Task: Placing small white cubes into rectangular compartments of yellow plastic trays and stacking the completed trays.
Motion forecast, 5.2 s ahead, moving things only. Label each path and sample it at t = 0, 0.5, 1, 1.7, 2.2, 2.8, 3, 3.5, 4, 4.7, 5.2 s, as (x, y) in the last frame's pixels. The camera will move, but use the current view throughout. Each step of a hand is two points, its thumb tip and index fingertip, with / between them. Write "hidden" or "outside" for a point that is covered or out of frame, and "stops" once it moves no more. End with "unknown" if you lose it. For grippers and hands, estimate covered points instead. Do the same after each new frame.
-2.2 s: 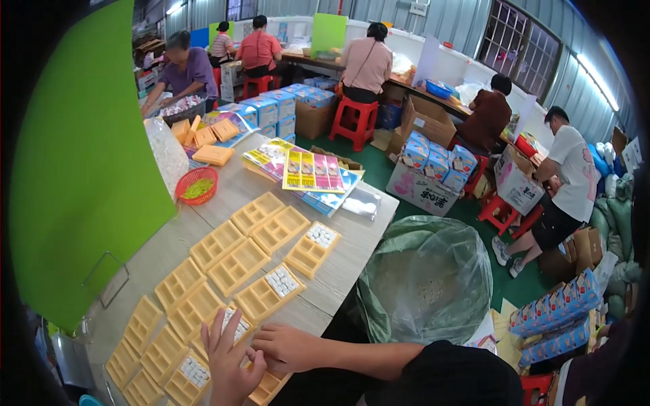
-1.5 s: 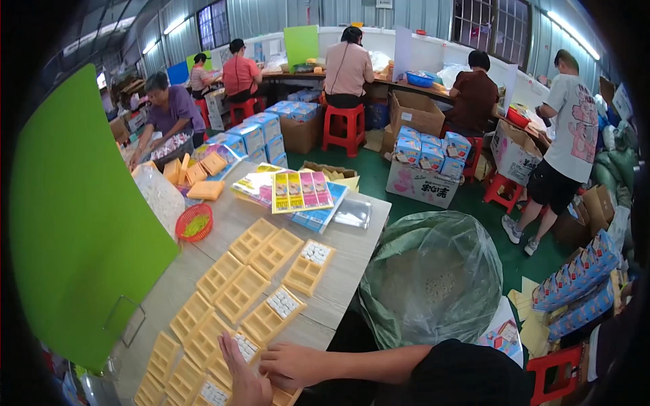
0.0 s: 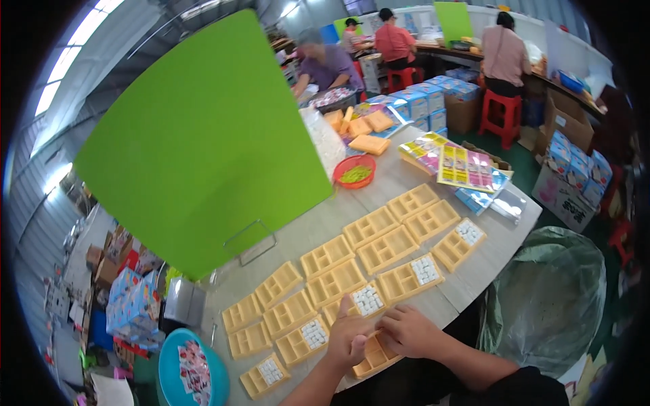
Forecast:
left hand: (366, 333)/(361, 340) (348, 332)/(339, 335) (358, 328)/(350, 334) (356, 316)/(344, 330) (354, 317)/(343, 332) (350, 317)/(340, 329) (351, 318)/(340, 328) (330, 322)/(346, 284) (340, 325)/(350, 281) (352, 335)/(351, 286) (382, 346)/(359, 293)
right hand: (384, 337)/(383, 329) (373, 334)/(375, 328) (372, 334)/(377, 330) (372, 333)/(376, 330) (370, 333)/(374, 329) (369, 333)/(371, 329) (369, 333)/(372, 329) (370, 334)/(374, 330) (373, 331)/(375, 328) stops

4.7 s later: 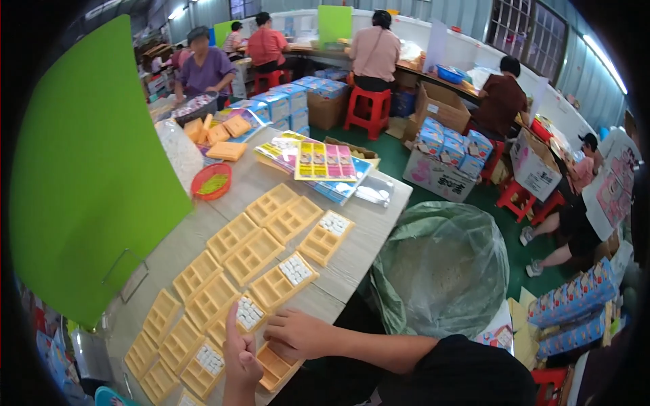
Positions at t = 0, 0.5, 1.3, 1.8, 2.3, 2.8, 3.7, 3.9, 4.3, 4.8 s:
stack of yellow plastic trays: (276, 363) (278, 362) (273, 366) (275, 364) (281, 354) (284, 353) (292, 353) (290, 353) stops
left hand: (244, 355)/(230, 304) (282, 356)/(239, 309) (259, 383)/(230, 364) (290, 373)/(256, 347) (302, 362)/(256, 336) (308, 360)/(257, 333) (311, 360)/(274, 332) (309, 361)/(276, 334) (303, 360)/(267, 334) (305, 361)/(268, 336)
right hand: (274, 346)/(273, 340) (275, 344)/(276, 339) (276, 347)/(278, 342) (275, 346)/(276, 340) (276, 344)/(277, 338) (283, 340)/(282, 334) (285, 339)/(285, 333) (283, 340)/(283, 334) (279, 343)/(282, 337) (284, 355)/(279, 341)

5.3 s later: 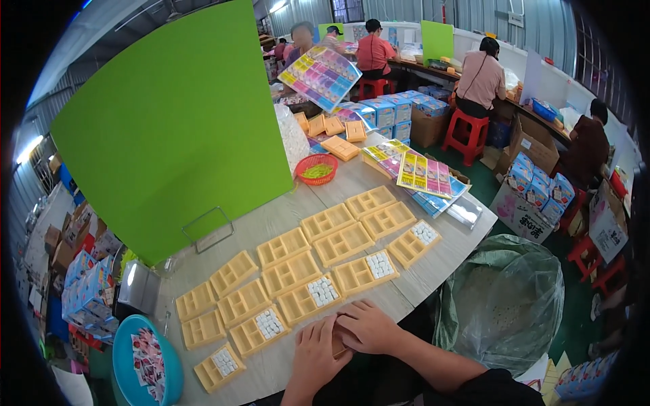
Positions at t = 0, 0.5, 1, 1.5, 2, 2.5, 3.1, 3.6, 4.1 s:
stack of yellow plastic trays: (339, 340) (338, 341) (333, 345) (222, 335) (205, 293) (299, 279) (341, 346) (353, 334) (355, 335)
yellow tray with white cubes: (413, 244) (413, 244) (413, 244) (413, 244) (413, 244) (413, 244) (411, 247) (420, 233) (351, 177)
left hand: (352, 349)/(333, 315) (350, 350)/(333, 317) (332, 367)/(314, 334) (237, 362)/(201, 327) (223, 317)/(178, 285) (309, 307)/(270, 269) (341, 368)/(325, 339) (357, 356)/(340, 327) (360, 358)/(344, 331)
right hand: (342, 338)/(338, 324) (341, 334)/(340, 326) (341, 338)/(338, 323) (335, 346)/(334, 334) (333, 347)/(334, 338) (344, 346)/(346, 339) (422, 262)/(408, 231) (434, 247)/(413, 221) (366, 186)/(344, 171)

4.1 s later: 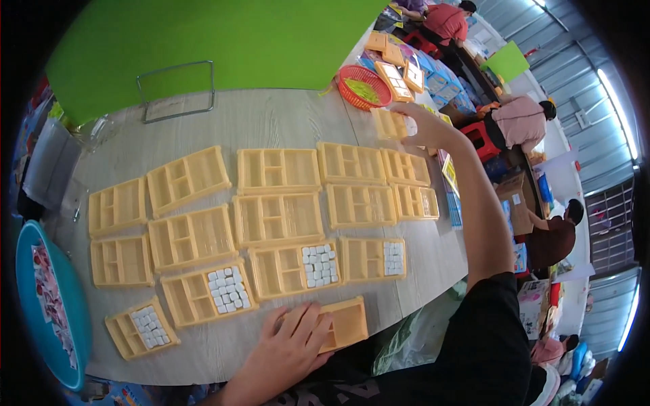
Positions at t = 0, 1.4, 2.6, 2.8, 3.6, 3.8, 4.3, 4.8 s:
yellow tray with white cubes: (373, 259) (414, 218) (346, 122) stops
yellow tray with white cubes: (295, 269) (295, 269) (295, 269) (294, 264) (336, 268) (360, 261) (306, 157) (271, 114)
left hand: (330, 354)/(323, 318) (332, 350)/(326, 309) (334, 346)/(328, 306) (330, 345)/(323, 305) (317, 342)/(312, 303) (321, 347)/(318, 307) (329, 352)/(330, 313) (337, 356)/(334, 317)
right hand: (404, 144)/(391, 111) (425, 247)/(430, 197) (340, 268)/(328, 234) (321, 282)/(317, 239) (354, 289)/(354, 242) (376, 285)/(379, 237) (331, 190)/(332, 141) (293, 133)/(295, 100)

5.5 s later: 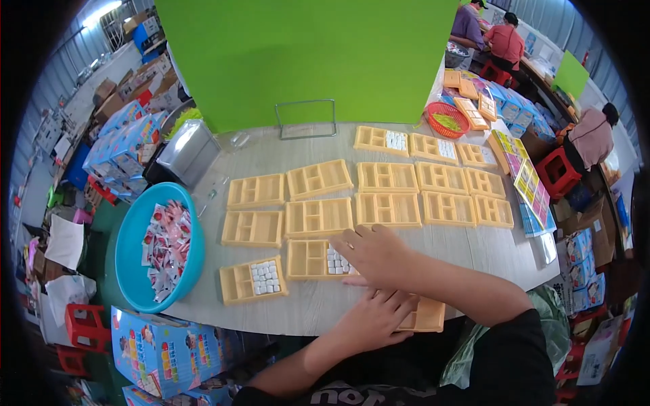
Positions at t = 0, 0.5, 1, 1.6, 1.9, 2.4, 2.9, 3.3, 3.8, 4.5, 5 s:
stack of yellow plastic trays: (416, 314) (417, 314) (425, 316) (430, 316) (432, 322) (431, 318) (436, 305) (430, 306) (416, 303) (407, 293) (408, 292)
yellow tray with white cubes: (323, 259) (321, 232) (316, 147) stops
yellow tray with white cubes: (253, 279) (253, 279) (253, 279) (253, 279) (251, 282) (257, 249) (256, 156) stops
empty yellow plastic tray: hidden hidden hidden hidden hidden hidden hidden hidden hidden (362, 259) (253, 263)
left hand: (410, 333)/(413, 296) (410, 333)/(414, 299) (417, 336)/(421, 302) (421, 335)/(425, 301) (417, 336)/(423, 300) (417, 335)/(423, 303) (426, 328)/(427, 295) (422, 330)/(419, 305) (403, 323)/(402, 298) (349, 284)/(338, 259) (248, 283)/(240, 264)
right hand: (348, 280)/(336, 241) (349, 255)/(339, 207) (336, 157)/(331, 125) (324, 171)/(320, 149) (291, 302)/(273, 268) (296, 265)/(276, 226) (275, 162)/(272, 137) (281, 166)/(276, 142) (451, 295)/(451, 271) (426, 313)/(433, 301) (434, 311)/(438, 307)

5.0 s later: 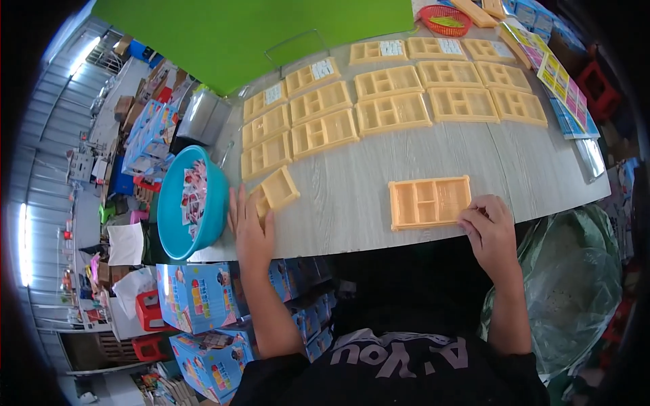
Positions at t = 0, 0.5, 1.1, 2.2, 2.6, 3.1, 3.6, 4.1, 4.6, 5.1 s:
stack of yellow plastic trays: (431, 202) (417, 202) (413, 216) (425, 212) (427, 216) (430, 214) (431, 215) (430, 212) (430, 213) (429, 229)
empty yellow plastic tray: (272, 193) (268, 195) (268, 195) (268, 195) (268, 195) (268, 195) (268, 195) (259, 195) (264, 189) (267, 189)
empty yellow plastic tray: hidden hidden hidden hidden hidden (420, 156) (402, 156) stops
left hand: (271, 213)/(260, 196) (402, 230)/(371, 185) (405, 236)/(396, 226) (410, 241)/(398, 218) (415, 242)/(399, 190) (417, 240)/(404, 194) (418, 240)/(407, 202) (294, 205)/(281, 192) (292, 207)/(282, 197) (408, 252)/(385, 205)
right hand: (464, 224)/(467, 218) (455, 221)/(456, 218) (367, 177)/(369, 170) (443, 243)/(438, 236) (452, 246)/(443, 242) (450, 172)/(445, 170) (429, 179)/(422, 173) (431, 173)/(428, 168) (447, 232)/(446, 223) (447, 256)/(444, 244)

